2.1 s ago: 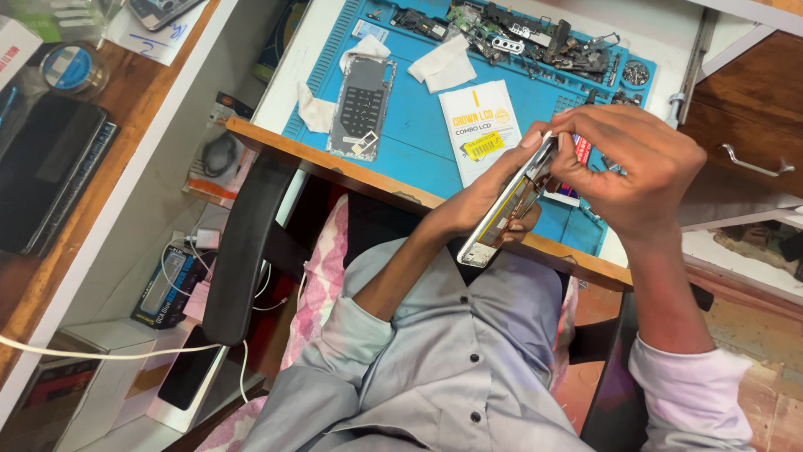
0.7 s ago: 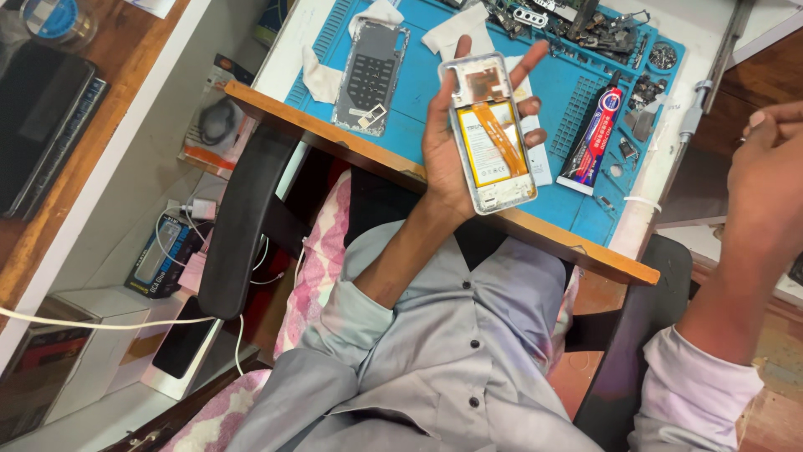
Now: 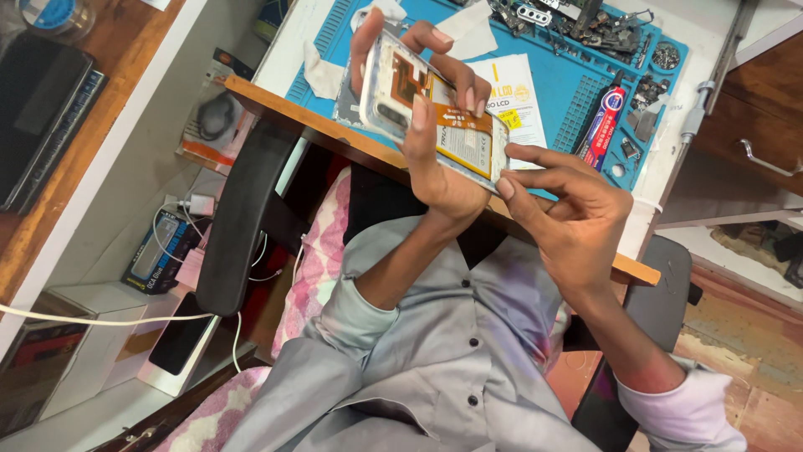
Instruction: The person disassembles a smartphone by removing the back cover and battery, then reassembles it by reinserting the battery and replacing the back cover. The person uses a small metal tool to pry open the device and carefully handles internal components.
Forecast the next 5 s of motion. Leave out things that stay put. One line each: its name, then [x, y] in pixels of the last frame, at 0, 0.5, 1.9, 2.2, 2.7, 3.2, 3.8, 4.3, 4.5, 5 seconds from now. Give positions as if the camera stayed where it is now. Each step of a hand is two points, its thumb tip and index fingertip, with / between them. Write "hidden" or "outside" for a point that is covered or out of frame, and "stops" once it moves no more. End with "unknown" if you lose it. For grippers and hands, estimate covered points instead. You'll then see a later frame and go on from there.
white smartphone with exposed battery: [437, 113] [435, 123] [434, 123] [444, 126] [442, 123] [469, 120] [509, 121] [499, 123] [496, 126] [459, 117]
left hand: [420, 109]/[382, 34] [418, 132]/[368, 52] [425, 110]/[373, 48] [434, 86]/[392, 37] [413, 63]/[396, 8] [466, 67]/[427, 21] [531, 116]/[504, 39] [519, 120]/[492, 40] [508, 119]/[487, 47] [480, 139]/[476, 51]
right hand: [508, 186]/[512, 174] [509, 193]/[515, 174] [508, 191]/[520, 184] [502, 198]/[517, 189] [594, 184]/[590, 207] [520, 213]/[539, 168] [493, 226]/[523, 201] [498, 210]/[508, 199] [506, 207]/[504, 195] [508, 220]/[513, 198]

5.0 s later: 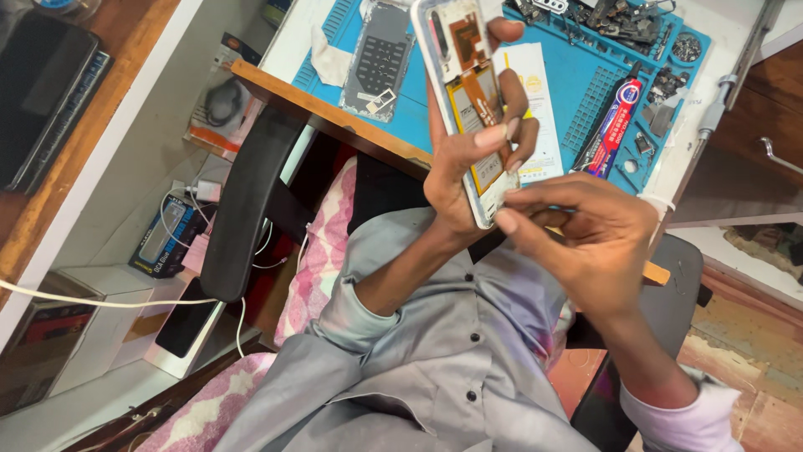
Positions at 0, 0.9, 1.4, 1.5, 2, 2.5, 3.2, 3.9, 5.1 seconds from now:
white smartphone with exposed battery: [467, 107] [446, 107] [439, 110] [440, 108] [439, 115] [405, 137] [414, 156] [409, 156] [418, 136]
left hand: [488, 130]/[487, 37] [479, 149]/[458, 37] [479, 139]/[387, 26] [480, 140]/[383, 25] [476, 141]/[396, 34] [448, 176]/[478, 134] [467, 167]/[455, 106] [462, 165]/[441, 119] [472, 162]/[460, 113]
right hand: [514, 215]/[520, 192] [491, 227]/[498, 213] [494, 213]/[498, 206] [494, 213]/[499, 205] [493, 212]/[501, 207] [530, 202]/[525, 172] [509, 222]/[517, 181] [507, 199]/[505, 180] [511, 194]/[524, 185]

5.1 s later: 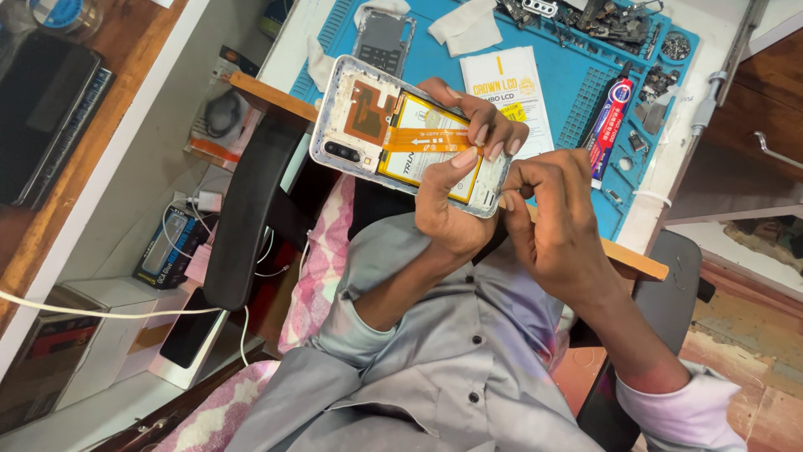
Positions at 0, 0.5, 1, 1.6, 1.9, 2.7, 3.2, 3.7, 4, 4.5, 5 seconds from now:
white smartphone with exposed battery: [412, 137] [416, 134] [452, 132] [473, 136] [479, 139] [552, 160] [546, 131] [541, 133] [536, 132] [530, 136] [523, 133]
left hand: [463, 161]/[451, 113] [461, 162]/[457, 110] [475, 152]/[503, 125] [505, 186]/[550, 129] [513, 193]/[572, 125] [561, 153]/[577, 164] [554, 120]/[555, 118] [549, 107]/[548, 105] [543, 107]/[544, 102] [537, 118]/[537, 114] [531, 119]/[533, 113]
right hand: [505, 193]/[518, 183] [715, 145]/[685, 147] unknown

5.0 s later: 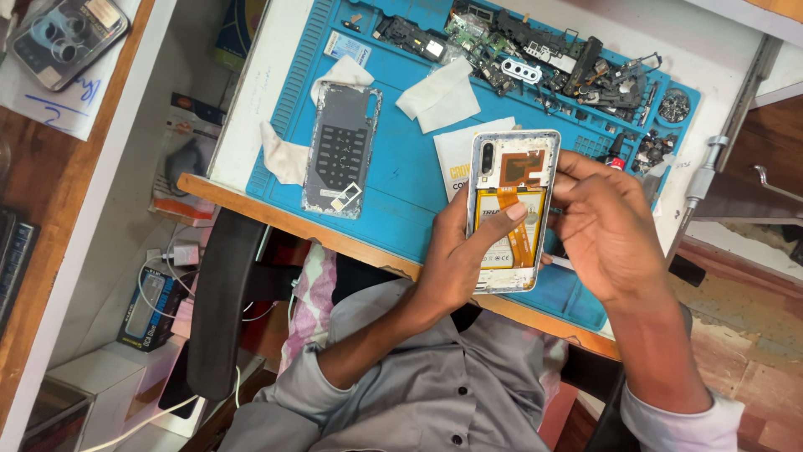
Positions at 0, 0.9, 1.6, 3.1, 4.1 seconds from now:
white smartphone with exposed battery: [511, 211] [504, 206] [508, 209] [512, 213] [537, 229]
left hand: [519, 210]/[523, 185] [511, 205]/[517, 179] [515, 210]/[520, 181] [520, 219]/[522, 189] [542, 235]/[544, 203]
right hand: [568, 185]/[542, 162] [567, 179]/[544, 148] [559, 172]/[562, 156] [580, 188]/[582, 177] [604, 163]/[614, 150]

